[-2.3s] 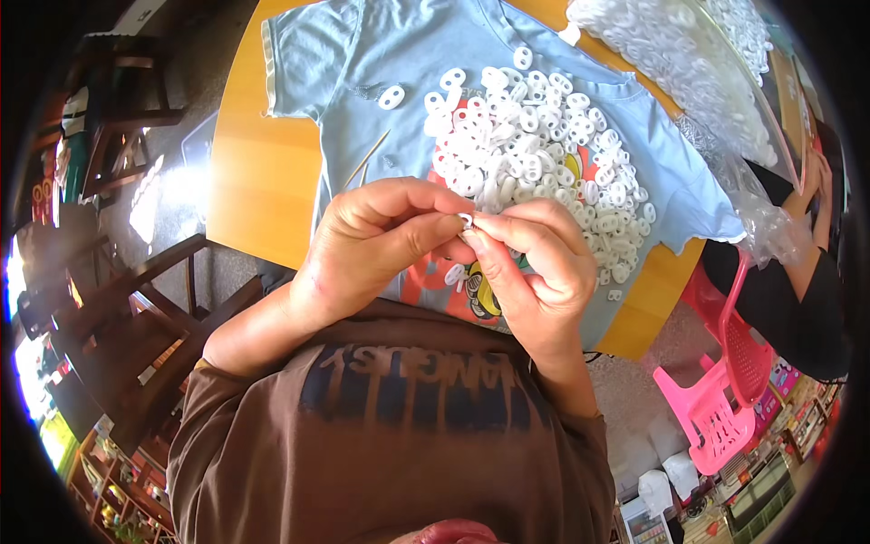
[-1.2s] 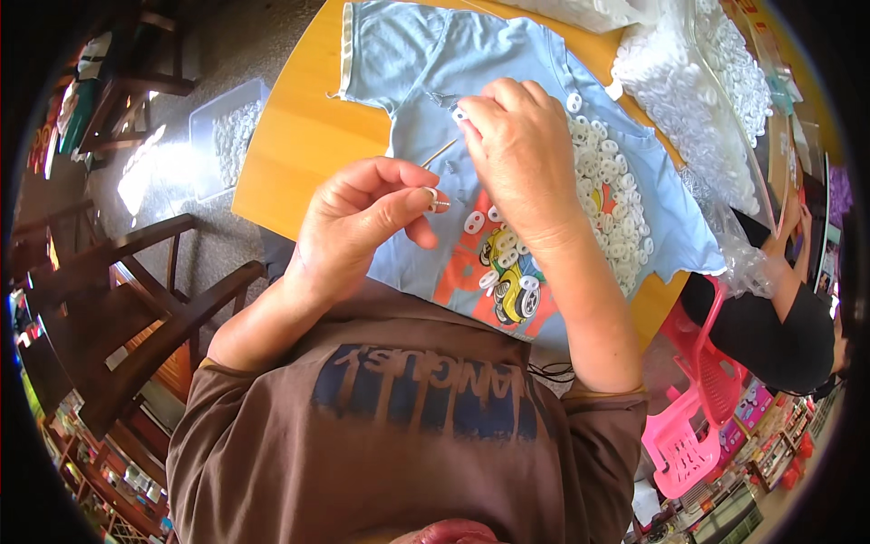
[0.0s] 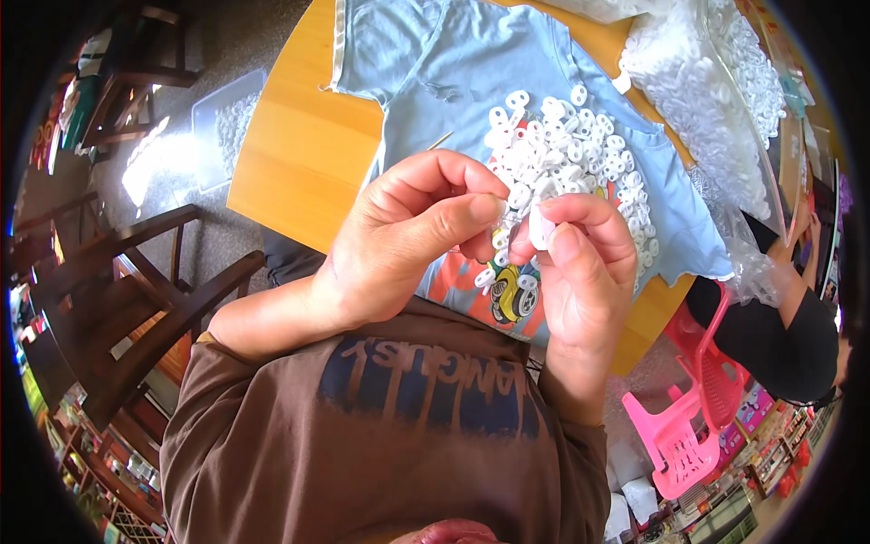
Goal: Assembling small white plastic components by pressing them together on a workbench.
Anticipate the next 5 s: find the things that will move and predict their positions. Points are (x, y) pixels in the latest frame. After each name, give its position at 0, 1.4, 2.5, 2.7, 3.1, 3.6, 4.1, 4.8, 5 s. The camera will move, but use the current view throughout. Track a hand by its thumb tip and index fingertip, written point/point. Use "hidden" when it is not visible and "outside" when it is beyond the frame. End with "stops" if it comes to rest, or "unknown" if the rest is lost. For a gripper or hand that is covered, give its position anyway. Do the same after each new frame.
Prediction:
small white plastic insert: (502, 208) (517, 215) (520, 234) (521, 241) (530, 247) (542, 274) (544, 310) (541, 299) (534, 293)
white oval two-hole plastic shell: (541, 226) (535, 226) (537, 226) (537, 232) (545, 235) (555, 265) (555, 301) (550, 296) (543, 289)
left hand: (479, 201)/(492, 190) (491, 214)/(500, 202) (501, 236)/(519, 203) (500, 239)/(518, 201) (502, 259)/(530, 206) (514, 291)/(538, 238) (523, 332)/(535, 278) (525, 318)/(521, 289) (516, 315)/(515, 281)
right hand: (570, 232)/(543, 198) (542, 225)/(538, 214) (540, 241)/(546, 206) (523, 257)/(546, 198) (529, 262)/(554, 194) (541, 292)/(563, 221) (552, 339)/(546, 256) (571, 318)/(543, 266) (565, 312)/(531, 260)

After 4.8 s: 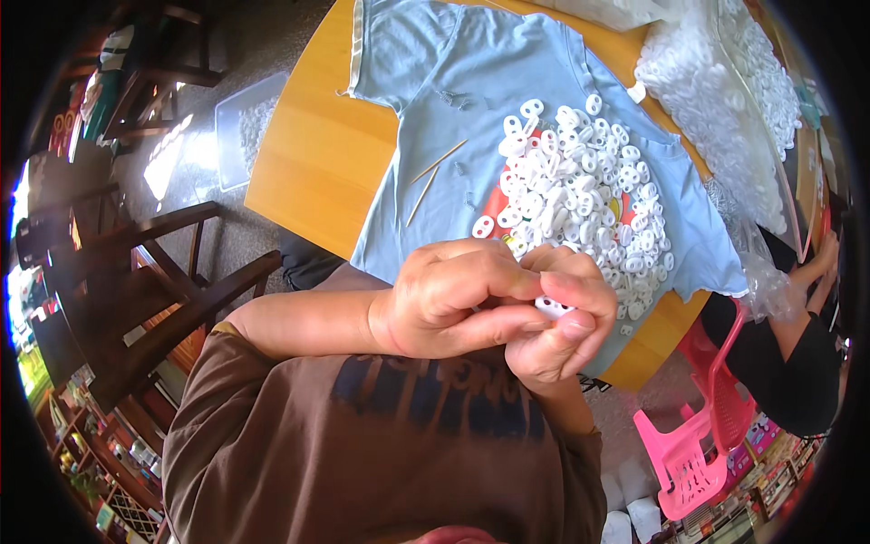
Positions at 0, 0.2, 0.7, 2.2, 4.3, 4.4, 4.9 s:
small white plastic insert: (548, 309) (541, 303) (548, 286) hidden hidden hidden hidden
white oval two-hole plastic shell: (556, 306) (550, 299) (555, 282) hidden hidden hidden hidden
left hand: (532, 328)/(528, 299) (523, 325)/(523, 290) (524, 294)/(532, 268) (478, 8)/(485, 2) (530, 162)/(546, 142) (536, 170)/(545, 147) (539, 181)/(544, 166)
right hand: (576, 330)/(551, 275) (570, 323)/(539, 269) (566, 299)/(554, 252) (497, 279)/(511, 263) (692, 467)/(723, 385) (706, 439)/(719, 340) (688, 378)/(675, 292)

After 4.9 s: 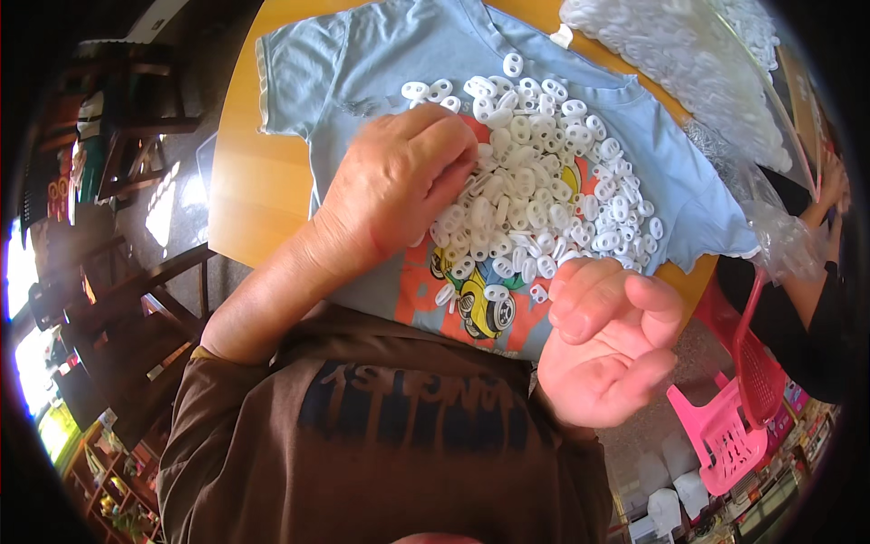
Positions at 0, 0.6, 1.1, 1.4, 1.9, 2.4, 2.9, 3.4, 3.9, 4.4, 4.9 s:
white oval two-hole plastic piece: hidden hidden (452, 194) (456, 230) (485, 224) hidden hidden hidden hidden hidden hidden
small white plastic insert: hidden hidden hidden hidden hidden hidden hidden hidden hidden (508, 265) (455, 248)
left hand: (466, 166)/(467, 148) (457, 180)/(489, 163) (431, 195)/(454, 178) (433, 228)/(455, 215) (460, 235)/(484, 202) (473, 188)/(505, 169) (570, 168)/(596, 162) (579, 174)/(604, 171) (577, 192)/(580, 183) (465, 271)/(474, 262) (435, 273)/(447, 252)
right hand: (670, 390)/(638, 274) (589, 339)/(587, 264) (562, 255)/(569, 198) (463, 271)/(473, 215) (504, 251)/(513, 230) (463, 293)/(468, 275) (454, 307)/(461, 291) (453, 295)/(458, 280) (561, 267)/(567, 237) (525, 274)/(534, 245) (470, 268)/(476, 243)

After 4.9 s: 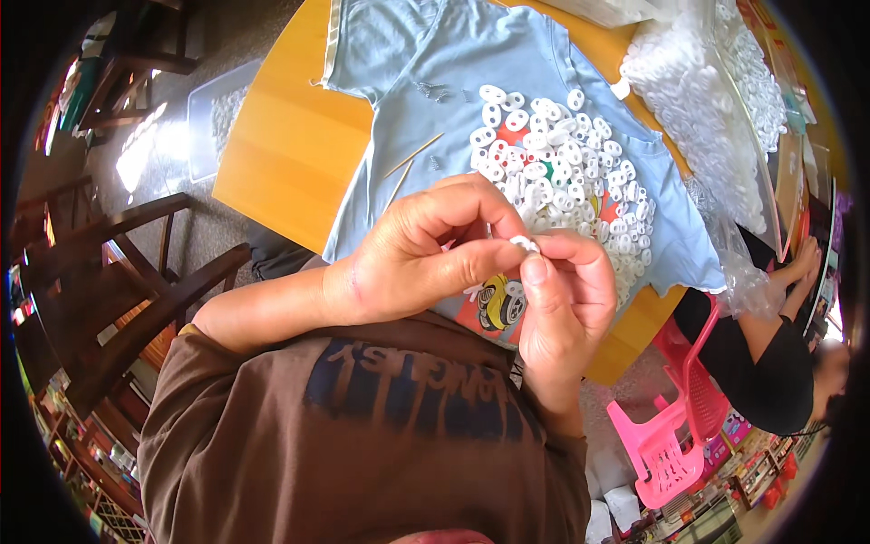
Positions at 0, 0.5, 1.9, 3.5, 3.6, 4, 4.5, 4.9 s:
small white plastic insert: (525, 245) (420, 193) (406, 167) (485, 226) stops
left hand: (500, 263)/(514, 247) (418, 206)/(418, 193) (401, 178)/(410, 165) (468, 242)/(481, 219) (468, 241)/(481, 219) (468, 242)/(486, 223) (468, 239)/(484, 220) (467, 234)/(483, 218)
right hand: (536, 265)/(545, 245) (468, 104)/(485, 95) (491, 92)/(503, 95) (506, 239)/(520, 229) (506, 239)/(520, 230) (507, 238)/(519, 228) (513, 249)/(524, 236) (504, 246)/(512, 236)

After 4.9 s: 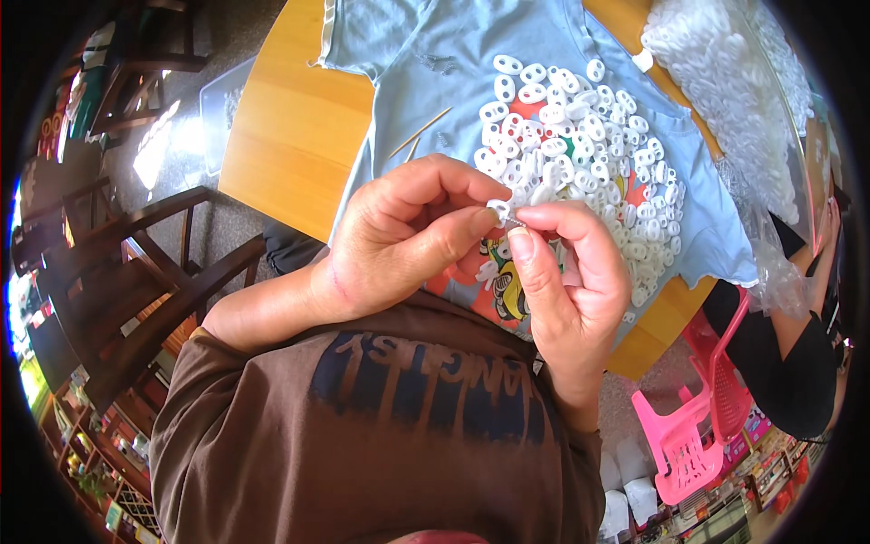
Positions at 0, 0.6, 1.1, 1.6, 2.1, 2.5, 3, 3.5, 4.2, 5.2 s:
small white plastic insert: (499, 209) (506, 209) (514, 203) (512, 207) (494, 199) (489, 183) (503, 194) (497, 208) (517, 226) (548, 241)
tiny metal spring: (515, 222) (517, 216) (525, 210) (523, 210) (509, 202) (497, 194) (512, 206) (510, 221) (533, 236) (566, 247)
white oval two-hole plastic shell: hidden hidden hidden hidden hidden hidden (640, 264) (642, 281) (589, 250) (591, 227)
left hand: (477, 219)/(495, 201) (488, 224)/(504, 204) (491, 213)/(507, 195) (485, 214)/(502, 198) (471, 215)/(482, 193) (483, 188)/(484, 170) (494, 194)/(499, 176) (482, 207)/(493, 188) (505, 234)/(524, 210) (537, 261)/(549, 233)
right hand: (518, 231)/(527, 220) (526, 221)/(529, 223) (532, 215)/(536, 214) (525, 220)/(534, 211) (511, 221)/(517, 216) (569, 264)/(592, 245) (635, 277)/(654, 265) (637, 292)/(653, 264) (602, 262)/(605, 224) (612, 242)/(605, 218)

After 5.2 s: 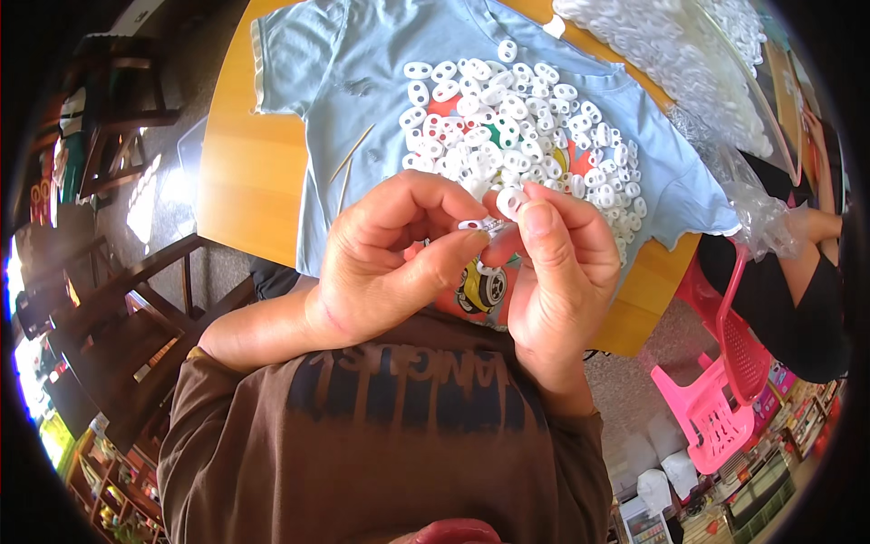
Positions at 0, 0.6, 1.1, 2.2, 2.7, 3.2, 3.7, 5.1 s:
small white plastic insert: (472, 226) (475, 224) (478, 217) (485, 227) (485, 239) (482, 230) (463, 202) (476, 206)
white oval two-hole plastic shell: (513, 203) (505, 204) (502, 202) (506, 205) (527, 196) (520, 193) (516, 192) (495, 199)
left hand: (465, 248)/(470, 218) (476, 246)/(476, 217) (475, 238)/(470, 194) (470, 246)/(486, 191) (464, 253)/(478, 220) (475, 255)/(478, 217) (456, 216)/(451, 197) (471, 223)/(459, 214)
right hand: (535, 213)/(527, 191) (522, 223)/(530, 193) (513, 224)/(520, 194) (518, 221)/(529, 198) (550, 209)/(549, 188) (543, 202)/(536, 183) (537, 202)/(533, 181) (506, 219)/(515, 192)

